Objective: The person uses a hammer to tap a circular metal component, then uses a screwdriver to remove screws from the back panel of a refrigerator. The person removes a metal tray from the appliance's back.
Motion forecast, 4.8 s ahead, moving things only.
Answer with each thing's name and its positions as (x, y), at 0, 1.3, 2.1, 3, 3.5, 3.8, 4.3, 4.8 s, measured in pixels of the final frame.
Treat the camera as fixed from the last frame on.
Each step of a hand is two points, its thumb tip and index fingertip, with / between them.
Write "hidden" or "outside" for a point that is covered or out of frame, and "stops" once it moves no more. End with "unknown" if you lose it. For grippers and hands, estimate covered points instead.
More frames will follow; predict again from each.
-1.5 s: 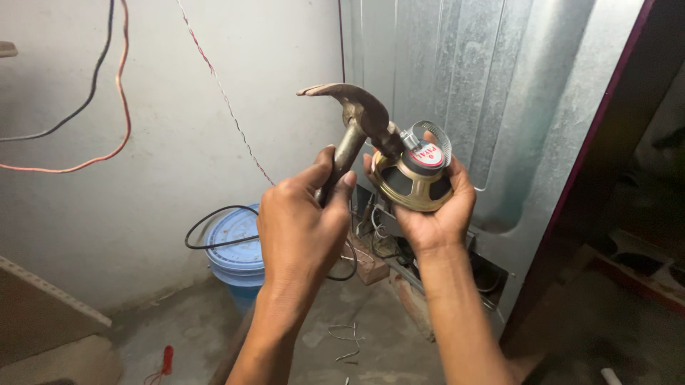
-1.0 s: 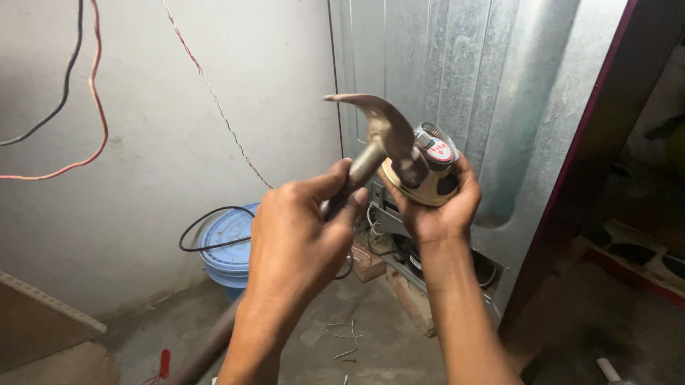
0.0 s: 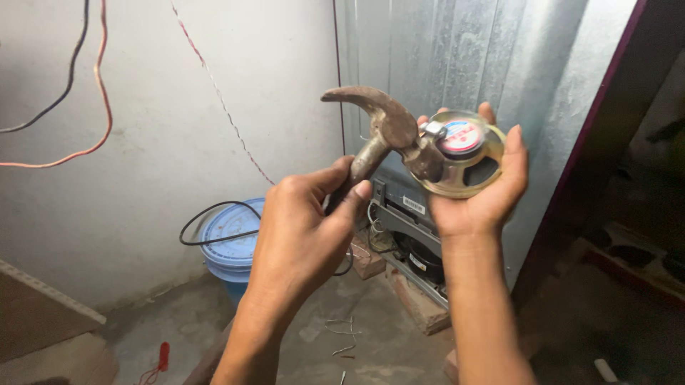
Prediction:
claw hammer with dark handle: (345, 190) (320, 268) (317, 368) (356, 376) (354, 383) (356, 372) (350, 362) (352, 368)
small round speaker: (462, 155) (372, 260) (361, 328) (358, 342) (358, 344) (363, 348) (365, 340) (362, 339)
metal hose clamp ring: (452, 129) (352, 260) (348, 327) hidden hidden hidden hidden hidden
left hand: (364, 185)/(354, 160) (332, 254)/(333, 256) (326, 322)/(330, 326) (361, 357)/(352, 343) (359, 367)/(339, 349) (360, 361)/(341, 342) stops
right hand: (522, 130)/(485, 107) (382, 223)/(367, 227) (369, 318)/(363, 311) (363, 334)/(361, 328) (359, 334)/(358, 329) (366, 330)/(363, 328) (371, 332)/(367, 327) (366, 336)/(362, 329)

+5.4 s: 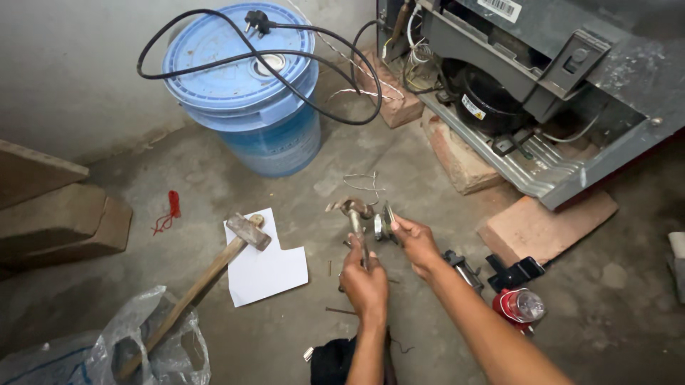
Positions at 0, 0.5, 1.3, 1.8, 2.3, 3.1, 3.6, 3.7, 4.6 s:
claw hammer with dark handle: (366, 263) (376, 265) (378, 262) (365, 263) (381, 262) (381, 264) (379, 273) (377, 274) (360, 252)
small round speaker: (386, 225) (391, 224) (398, 218) (398, 221) (408, 217) (411, 224) (405, 227) (404, 225) (386, 212)
metal hose clamp ring: (378, 226) hidden hidden (391, 228) (399, 226) hidden hidden hidden (375, 218)
left hand: (373, 256)/(352, 236) (379, 259)/(358, 235) (386, 260)/(367, 237) (374, 256)/(356, 235) (386, 258)/(370, 234) (390, 265)/(375, 242) (386, 270)/(368, 247) (384, 265)/(364, 246) (369, 258)/(353, 234)
right hand: (392, 224)/(387, 214) (397, 224)/(391, 214) (400, 226)/(396, 215) (407, 221)/(402, 214) (417, 211)/(412, 206) (422, 229)/(418, 208) (417, 226)/(430, 210) (404, 231)/(410, 215) (394, 233)/(387, 201)

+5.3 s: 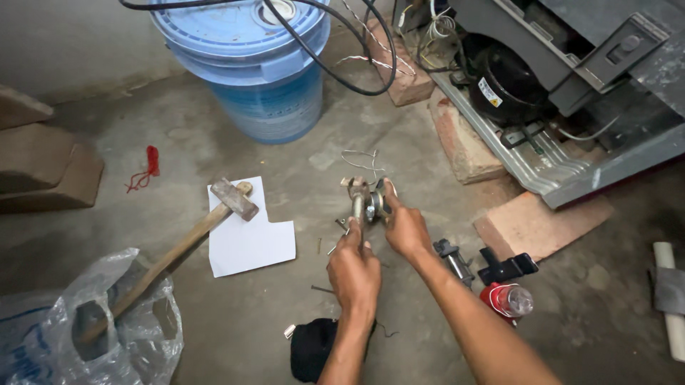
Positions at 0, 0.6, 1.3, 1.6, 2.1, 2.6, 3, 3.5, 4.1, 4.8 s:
claw hammer with dark handle: (356, 230) (353, 223) (351, 237) (361, 238) (359, 236) (336, 230) (345, 233) (328, 268) (265, 250) (255, 272)
left hand: (366, 247)/(352, 220) (365, 239)/(350, 211) (358, 254)/(349, 228) (368, 257)/(358, 228) (366, 255)/(355, 226) (348, 242)/(333, 216) (352, 240)/(342, 216) (338, 237)/(339, 221) (279, 224)/(281, 218) (304, 228)/(301, 219)
right hand: (391, 221)/(387, 179) (391, 215)/(390, 176) (393, 213)/(393, 174) (388, 213)/(394, 172) (390, 211)/(397, 172) (389, 212)/(398, 169) (386, 206)/(396, 168) (387, 211)/(391, 169) (391, 213)/(392, 170) (390, 221)/(401, 180)

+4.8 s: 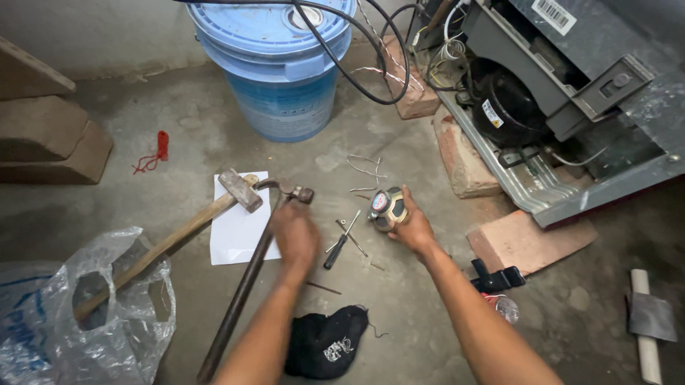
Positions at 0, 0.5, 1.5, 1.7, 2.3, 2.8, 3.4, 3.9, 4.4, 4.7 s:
small round speaker: (389, 207) (393, 204) (391, 213) (395, 216) (397, 224) (409, 233) stops
black cloth with white print: (327, 342) (327, 342) (327, 342) (327, 342) (327, 342) (327, 342) (327, 342) (327, 342) (327, 342) (341, 341)
black-handled screwdriver: (340, 242) (340, 242) hidden hidden hidden (354, 226) (370, 276) stops
left hand: (308, 222)/(306, 213) (380, 219)/(374, 209) (376, 224)/(371, 217) (370, 219)/(373, 217) (358, 218)/(355, 207) (344, 223)/(350, 216) (335, 262)/(334, 254) (337, 259)/(335, 257) (375, 279)/(356, 252) (365, 307)/(367, 307)
right hand: (391, 223)/(405, 185) (396, 226)/(410, 186) (395, 234)/(406, 194) (399, 236)/(406, 198) (401, 236)/(423, 210) (420, 224)/(424, 212) (392, 257)/(388, 246) (357, 273)/(352, 261) (448, 215)/(388, 222) (469, 207)/(409, 205)

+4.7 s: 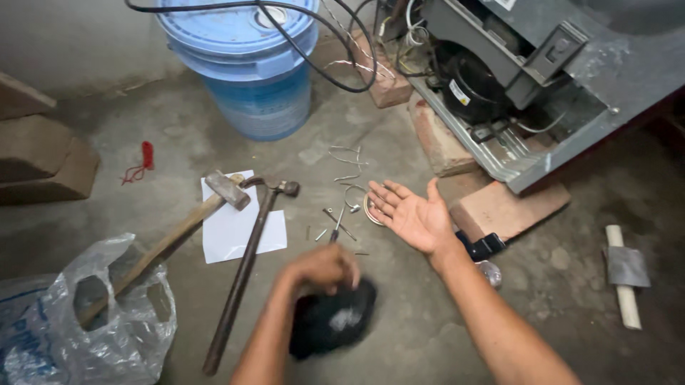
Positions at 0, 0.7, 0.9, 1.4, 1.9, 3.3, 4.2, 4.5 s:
black cloth with white print: (334, 315) (342, 172) (393, 173) (354, 155) (352, 186) (338, 173) (344, 160) (342, 159)
left hand: (350, 279)/(353, 280) (364, 146)/(352, 136) (390, 169)/(383, 154) (364, 156)/(358, 151) (320, 152)/(324, 127) (308, 160)/(355, 146) (287, 150)/(352, 123) (300, 156)/(361, 134)
right hand: (437, 176)/(382, 182) (416, 150)/(357, 154) (419, 147)/(361, 145) (424, 143)/(357, 147) (349, 169)/(338, 151) (354, 177)/(330, 157) (356, 162)/(349, 141) (355, 162)/(342, 143)

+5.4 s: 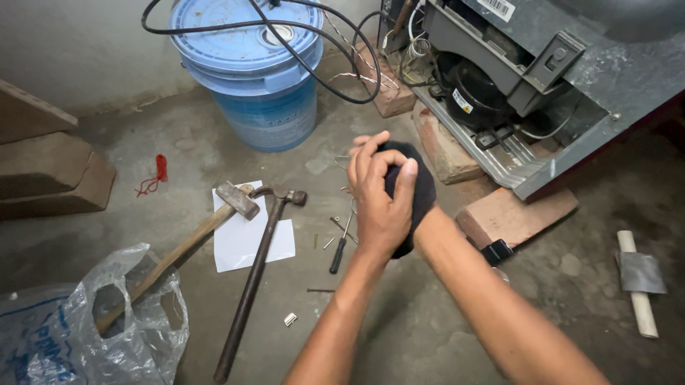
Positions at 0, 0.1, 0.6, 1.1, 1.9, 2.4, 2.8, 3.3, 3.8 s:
black cloth with white print: (409, 192) (392, 181) (399, 179) (337, 168) (352, 177) (324, 206) (270, 239) (219, 265) (219, 265)
small brass screw: (369, 263) (369, 263) (369, 263) (369, 263) (369, 263) (369, 263) (369, 263) (369, 257) (409, 202)
left hand: (403, 164)/(396, 160) (392, 155)/(383, 153) (377, 160)/(363, 151) (343, 150)/(333, 145) (354, 159)/(356, 146) (334, 197)/(325, 191) (275, 248)/(266, 235) (280, 237)/(265, 218) (315, 244)/(315, 246)
right hand: (389, 153)/(370, 142) (401, 147)/(370, 147) (422, 138)/(372, 145) (422, 139)/(358, 152) (393, 139)/(348, 138) (372, 213)/(359, 215) (378, 259)/(373, 256) (380, 257)/(376, 258) (400, 217)/(395, 212)

